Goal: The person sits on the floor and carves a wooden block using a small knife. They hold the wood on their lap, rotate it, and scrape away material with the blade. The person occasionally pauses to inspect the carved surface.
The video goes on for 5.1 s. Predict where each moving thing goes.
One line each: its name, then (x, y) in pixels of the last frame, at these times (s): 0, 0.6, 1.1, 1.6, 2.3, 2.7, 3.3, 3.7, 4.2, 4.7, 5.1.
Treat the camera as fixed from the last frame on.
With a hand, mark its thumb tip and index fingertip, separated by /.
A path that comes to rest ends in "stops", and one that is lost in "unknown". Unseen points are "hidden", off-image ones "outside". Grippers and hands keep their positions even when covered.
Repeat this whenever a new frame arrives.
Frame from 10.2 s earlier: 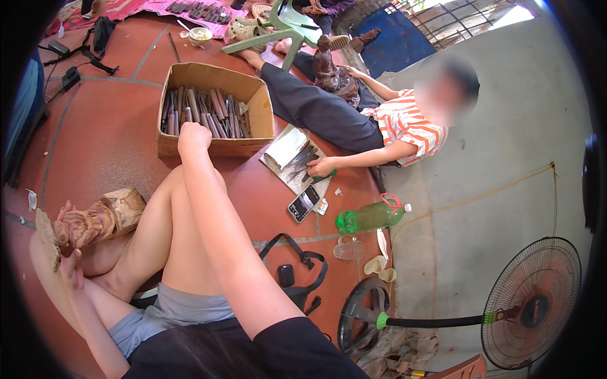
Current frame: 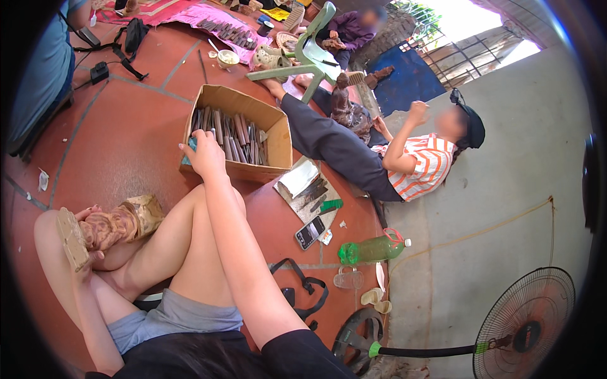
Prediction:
right hand: (182, 147)/(196, 136) (174, 161)/(193, 149) (180, 163)/(196, 147) (190, 166)/(203, 151) (197, 158)/(200, 143) (200, 154)/(199, 152) (193, 152)/(199, 153) (198, 152)/(201, 153) (201, 147)/(203, 146) stops

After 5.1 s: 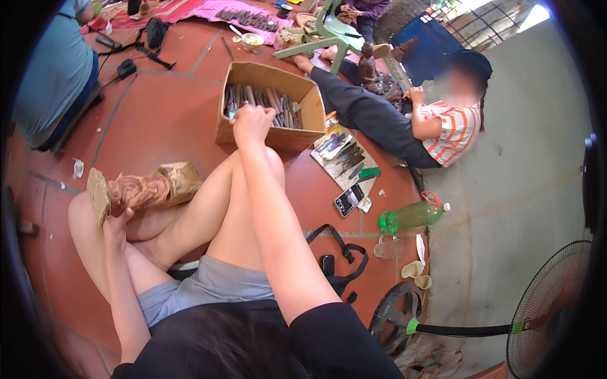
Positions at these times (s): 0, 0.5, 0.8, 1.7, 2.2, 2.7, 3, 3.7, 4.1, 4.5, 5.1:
small blue paper: (232, 115) (235, 118) (235, 117) (235, 115) (235, 115) (234, 117) (237, 115) (233, 114) (248, 119) stops
left hand: (130, 212)/(117, 188) (140, 217)/(122, 184) (141, 214)/(125, 181) (142, 214)/(131, 191) (145, 218)/(127, 184) (142, 215)/(125, 179) (139, 218)/(119, 185) (138, 216)/(120, 184) (143, 218)/(126, 184) (140, 214)/(122, 180) (143, 217)/(127, 182)
right hand: (236, 119)/(239, 120) (236, 123)/(240, 122) (239, 123)/(241, 121) (238, 120)/(241, 120) (235, 123)/(239, 122) (234, 122)/(238, 121) (238, 121)/(242, 120) (238, 119)/(240, 117) (249, 124)/(252, 123) stops

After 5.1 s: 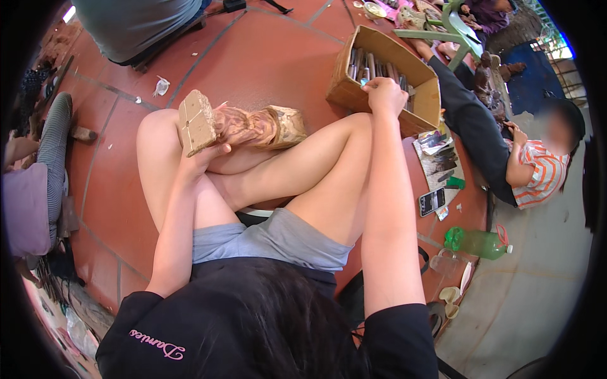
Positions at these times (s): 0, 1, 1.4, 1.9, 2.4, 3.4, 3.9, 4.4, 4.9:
small blue paper: (365, 83) (356, 79) (354, 78) (354, 77) (352, 75) (352, 77) (355, 77) (354, 87) (352, 85)
right hand: (367, 87)/(370, 88) (356, 84)/(360, 85) (358, 85)/(359, 86) (359, 85)/(359, 86) (358, 82)/(359, 84) (352, 88)/(356, 87) (358, 79)/(363, 87) (360, 89)/(358, 88) (360, 92)/(357, 86)

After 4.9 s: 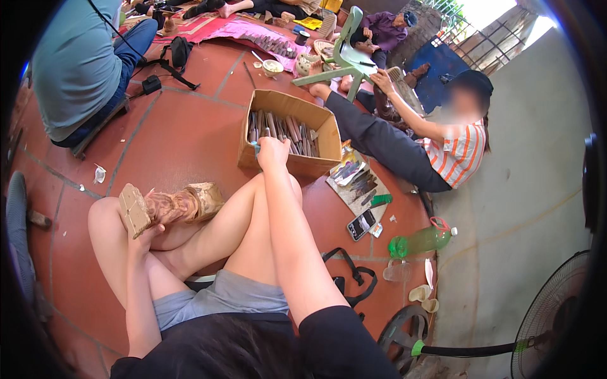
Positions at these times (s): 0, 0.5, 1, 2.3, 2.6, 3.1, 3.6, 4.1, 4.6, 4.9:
black smartphone: (361, 225) (361, 225) (361, 225) (362, 225) (361, 224) (364, 205) (360, 220) stops
right hand: (264, 151)/(261, 147) (261, 154)/(259, 147) (356, 188)/(356, 187) (350, 235)/(364, 233) (348, 236)/(363, 235) (357, 201)/(373, 204) (273, 145)/(290, 126) (331, 193)/(331, 199) (343, 223)/(367, 225) (348, 228)/(372, 233)

